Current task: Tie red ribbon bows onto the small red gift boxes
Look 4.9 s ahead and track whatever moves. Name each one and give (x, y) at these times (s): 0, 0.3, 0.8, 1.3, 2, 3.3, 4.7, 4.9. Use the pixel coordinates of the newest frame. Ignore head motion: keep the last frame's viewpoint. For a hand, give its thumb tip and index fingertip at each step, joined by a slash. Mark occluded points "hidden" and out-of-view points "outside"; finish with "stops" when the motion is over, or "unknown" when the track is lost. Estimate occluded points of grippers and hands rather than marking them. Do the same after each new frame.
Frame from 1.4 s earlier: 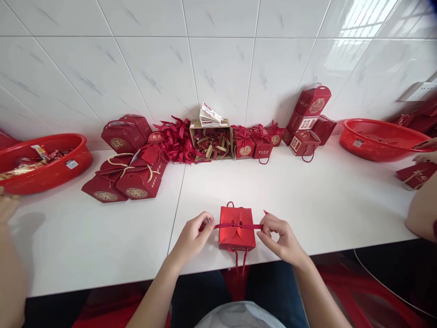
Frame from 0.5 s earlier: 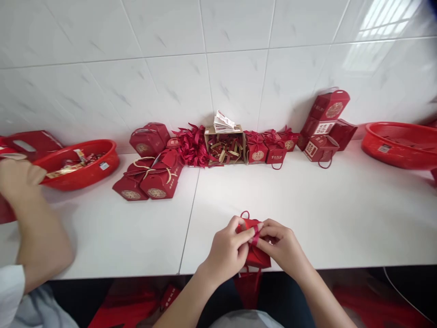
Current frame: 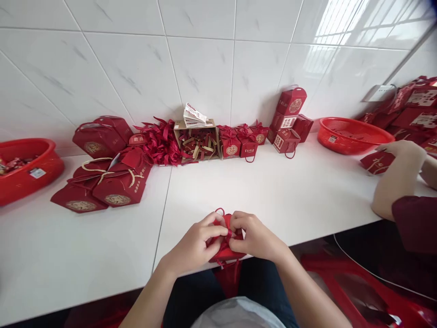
small bright red gift box: (228, 244) (227, 244) (226, 239) (223, 238) (223, 241) (227, 236) (251, 211) (268, 177)
red satin ribbon: (228, 234) (230, 235) (231, 231) (230, 234) (223, 236) (226, 222) (250, 199) (271, 168)
left hand: (218, 238)/(231, 242) (217, 243)/(230, 241) (221, 240)/(233, 239) (220, 246)/(226, 247) (213, 238)/(211, 243) (212, 223)/(210, 232) (232, 217)/(229, 201) (223, 217)/(222, 203)
right hand: (234, 241)/(237, 243) (236, 241)/(236, 245) (234, 240)/(231, 242) (235, 244)/(236, 245) (239, 238)/(241, 242) (245, 220)/(248, 228) (248, 219)/(264, 197) (262, 181)/(279, 169)

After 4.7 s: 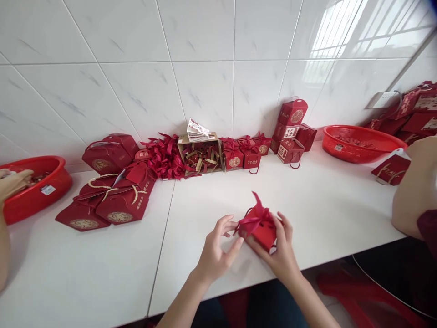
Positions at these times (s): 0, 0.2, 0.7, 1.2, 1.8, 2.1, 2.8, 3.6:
small bright red gift box: (259, 230) (275, 190) (268, 153) (262, 152) (264, 151) stops
red satin ribbon: (257, 215) (277, 179) (267, 146) stops
left hand: (238, 238)/(234, 219) (228, 237)/(227, 220) (222, 231)/(224, 217) (229, 169)/(225, 161) (231, 171)/(225, 163) (230, 174)/(225, 163) (224, 153)/(222, 151) (232, 153)/(222, 147)
right hand: (255, 238)/(271, 213) (269, 194)/(286, 182) (260, 155)/(273, 150) (258, 155)/(269, 145) (256, 157)/(277, 145) (255, 158)/(278, 145) (275, 149)/(271, 148) (273, 148)/(269, 147)

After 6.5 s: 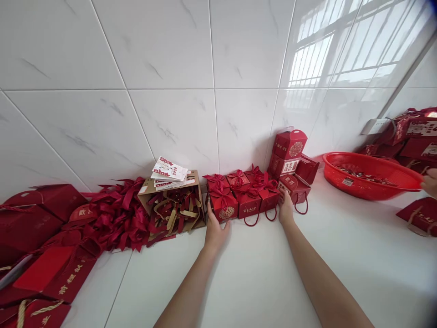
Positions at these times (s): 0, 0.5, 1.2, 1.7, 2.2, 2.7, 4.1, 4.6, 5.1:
red gift box with gold emblem and red cord: hidden hidden hidden outside outside (184, 281) stops
red gift box with gold cord: hidden hidden outside outside outside (228, 260) stops
dark red gift box with red cord: (24, 228) (24, 228) (24, 228) (24, 228) (24, 228) (24, 228) (24, 228) (7, 226) outside
red gift box with gold emblem: (60, 200) (60, 200) (60, 200) (60, 200) (60, 200) (60, 200) (60, 200) (48, 199) (33, 196)
left hand: (228, 220)/(206, 202) (218, 276)/(205, 244) unknown
right hand: (286, 191)/(278, 188) (295, 229)/(298, 220) (296, 280)/(298, 257) (298, 281)/(297, 263) (297, 280)/(295, 260) (288, 282)/(286, 264) (250, 263)/(255, 240) (259, 246)/(259, 237) (257, 246)/(258, 236)

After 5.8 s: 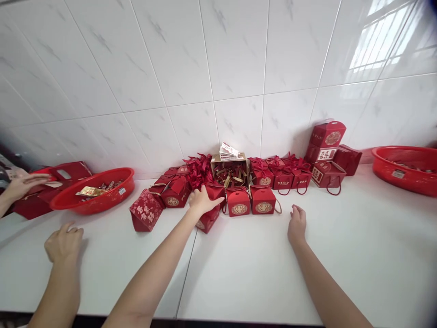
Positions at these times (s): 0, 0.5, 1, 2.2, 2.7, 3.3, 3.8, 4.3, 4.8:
dark red gift box with red cord: (207, 215) (226, 226) (226, 226) (226, 226) (226, 226) (226, 226) (226, 226) (228, 226) (235, 238)
long red satin ribbon: hidden hidden (197, 191) (217, 269) (247, 283) (259, 278) (276, 293) stops
right hand: (294, 208)/(292, 206) (294, 207)/(291, 207) (290, 205)/(287, 206) (234, 269)/(222, 289) (281, 243)/(276, 240) (324, 245)/(324, 240) (329, 254)/(328, 248) (328, 252)/(326, 247) (329, 252)/(330, 254)

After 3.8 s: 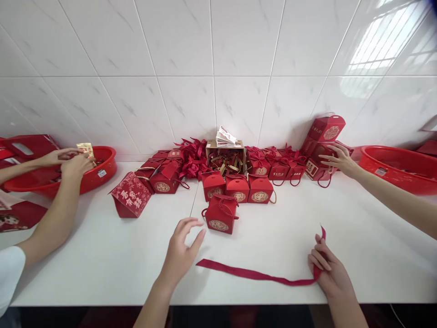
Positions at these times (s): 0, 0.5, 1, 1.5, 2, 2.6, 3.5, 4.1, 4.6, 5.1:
dark red gift box with red cord: (221, 214) (226, 215) (230, 227) (236, 229) (238, 239) (239, 241) (234, 243) (231, 246) (231, 247) (233, 242)
long red satin ribbon: (266, 277) (267, 276) (269, 277) (270, 278) (271, 279) (270, 278) (267, 232) (230, 267) (221, 274) (217, 223)
left hand: (203, 230)/(204, 227) (235, 213)/(242, 202) (223, 222)/(221, 211) (234, 226)/(239, 218) (224, 232)/(237, 230) (233, 235)/(242, 230) (225, 241)/(220, 225) (208, 233)/(203, 226) (209, 221)/(212, 228) (184, 223)/(182, 226)
right hand: (319, 242)/(318, 237) (318, 240)/(316, 236) (319, 241)/(319, 242) (259, 224)/(262, 243) (257, 229)/(260, 245) (254, 236)/(261, 254) (295, 217)/(286, 225) (224, 226)/(226, 236) (221, 228)/(221, 238) (259, 229)/(258, 233)

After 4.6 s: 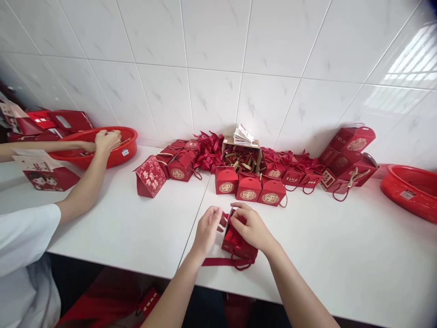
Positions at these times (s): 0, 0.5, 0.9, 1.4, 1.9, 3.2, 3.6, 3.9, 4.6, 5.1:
long red satin ribbon: (229, 261) (227, 215) (250, 257) (254, 230) (249, 223) (243, 226) (245, 226) (246, 225) (245, 227) (250, 226)
left hand: (222, 210)/(224, 217) (197, 208)/(194, 211) (234, 216)/(232, 218) (228, 216)/(216, 224) (215, 206)/(202, 215) (227, 237)/(224, 223) (212, 219)/(212, 217) (214, 222)/(212, 210) unknown
right hand: (232, 218)/(232, 228) (269, 227)/(267, 231) (262, 233)/(266, 246) (271, 237)/(274, 237) (285, 225)/(300, 243) (274, 238)/(269, 237) (286, 235)/(286, 241) (291, 237)/(294, 244) (292, 240)/(296, 242) (304, 217)/(304, 215)

